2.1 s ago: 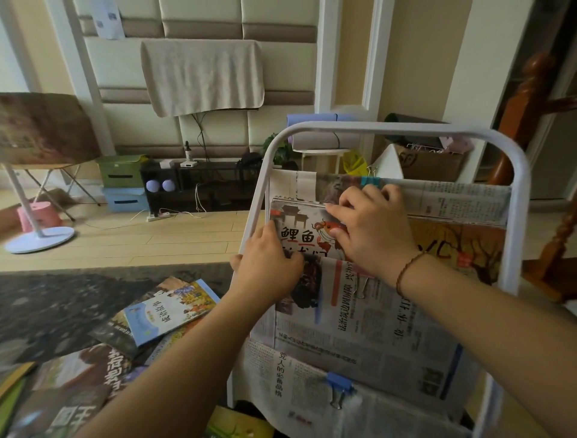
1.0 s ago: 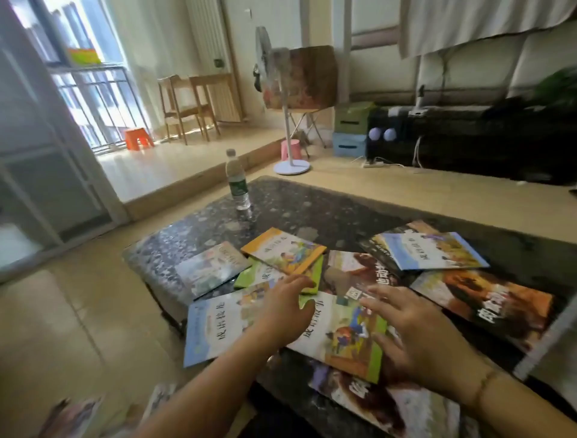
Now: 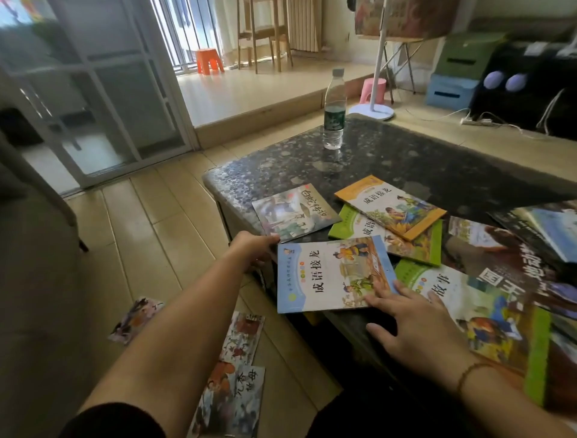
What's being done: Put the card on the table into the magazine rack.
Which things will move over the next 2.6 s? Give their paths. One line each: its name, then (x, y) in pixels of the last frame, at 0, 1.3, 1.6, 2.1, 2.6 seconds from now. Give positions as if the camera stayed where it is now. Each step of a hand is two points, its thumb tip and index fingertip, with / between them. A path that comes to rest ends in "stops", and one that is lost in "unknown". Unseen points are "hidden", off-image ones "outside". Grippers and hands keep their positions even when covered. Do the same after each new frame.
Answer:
olive picture booklet with robed figures (白蛇传说): (296, 212) outside outside hidden hidden
left hand: (280, 235)/(268, 250) (552, 356)/(557, 341) outside unknown
right hand: (363, 317)/(360, 284) outside unknown

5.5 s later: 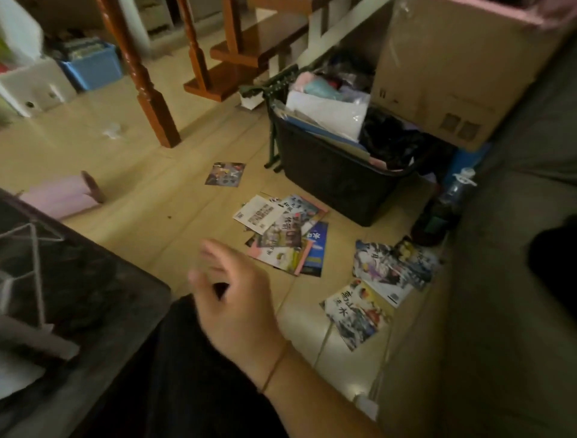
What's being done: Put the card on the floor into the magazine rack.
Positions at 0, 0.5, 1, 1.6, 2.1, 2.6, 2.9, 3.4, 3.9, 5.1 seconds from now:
yellow and white landscape booklet (高山流水): (354, 313) (354, 313) (348, 313) (344, 234) outside hidden hidden hidden hidden hidden

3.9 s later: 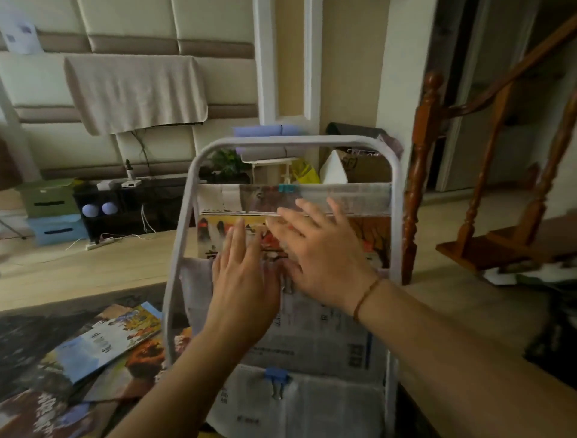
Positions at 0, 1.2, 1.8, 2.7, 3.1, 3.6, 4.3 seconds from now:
yellow and white landscape booklet (高山流水): (230, 237) hidden hidden hidden (257, 243) stops
dark purple moon goddess booklet (嫦娥奔月): outside outside outside outside outside (307, 182) (323, 240)
left hand: (280, 261)/(262, 217) outside outside outside (492, 385)/(505, 371) (261, 216)/(266, 217) (286, 246)/(289, 262)
right hand: (276, 254)/(271, 215) outside outside outside outside (323, 154)/(320, 123) (342, 240)/(344, 217)

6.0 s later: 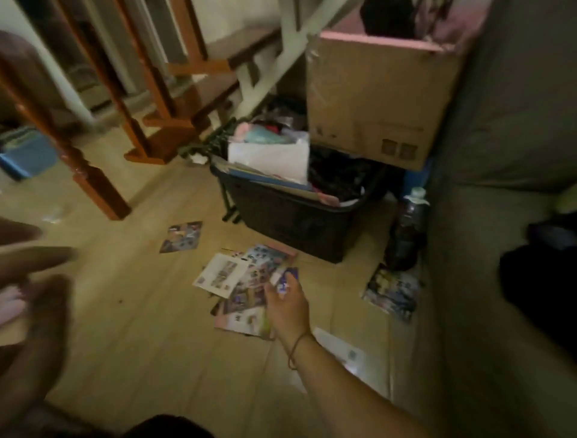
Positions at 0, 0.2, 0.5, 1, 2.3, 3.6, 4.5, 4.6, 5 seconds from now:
gray booklet with yellow figure (神农尝百草): (392, 292) (392, 292) (392, 292) (340, 330) (162, 305) hidden hidden hidden hidden
right hand: (265, 282)/(283, 271) (335, 303)/(355, 299) (369, 319)/(385, 315) (327, 387)/(336, 370) (241, 313)/(232, 299) unknown

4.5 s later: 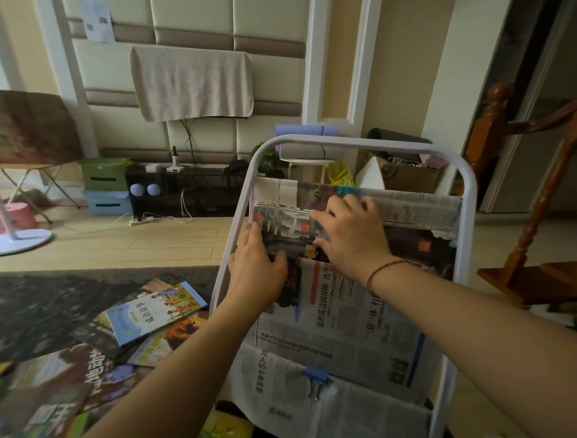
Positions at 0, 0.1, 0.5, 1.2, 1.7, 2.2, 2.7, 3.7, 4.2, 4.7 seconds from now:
white and blue booklet with pink maiden (田螺姑娘): hidden hidden hidden outside outside outside outside outside (412, 231) (394, 228)
left hand: (287, 250)/(265, 224) (291, 254)/(265, 218) outside outside outside outside outside outside/(568, 428) (346, 266)/(351, 254) (344, 243)/(345, 252)
right hand: (313, 238)/(317, 211) (314, 238)/(314, 207) outside outside outside outside outside outside (441, 218)/(466, 136) (411, 220)/(425, 175)

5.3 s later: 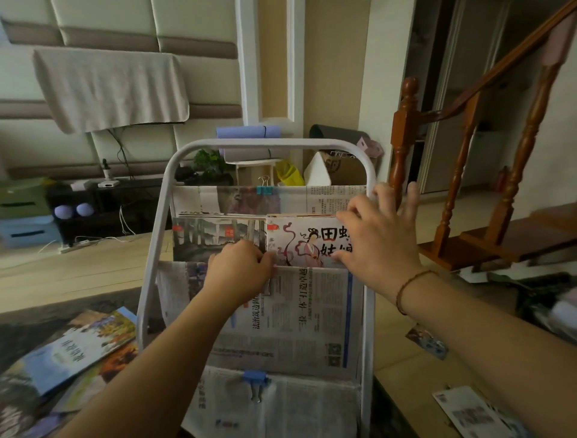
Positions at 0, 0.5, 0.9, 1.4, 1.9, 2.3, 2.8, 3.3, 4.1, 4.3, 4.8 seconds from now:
gray booklet with boat illustration (草船借箭): outside outside outside outside outside outside (528, 382) (436, 275) (218, 213) (220, 225) (221, 239)
left hand: (273, 249)/(262, 278) (277, 251)/(274, 272) (516, 365)/(539, 351) outside outside outside/(489, 400) (461, 368)/(470, 365) (363, 294)/(381, 279) (187, 230)/(173, 202) (193, 240)/(185, 220) (206, 254)/(196, 238)
right hand: (331, 255)/(343, 219) (337, 253)/(343, 219) (484, 387)/(482, 346) outside outside outside (575, 374)/(564, 356) unknown

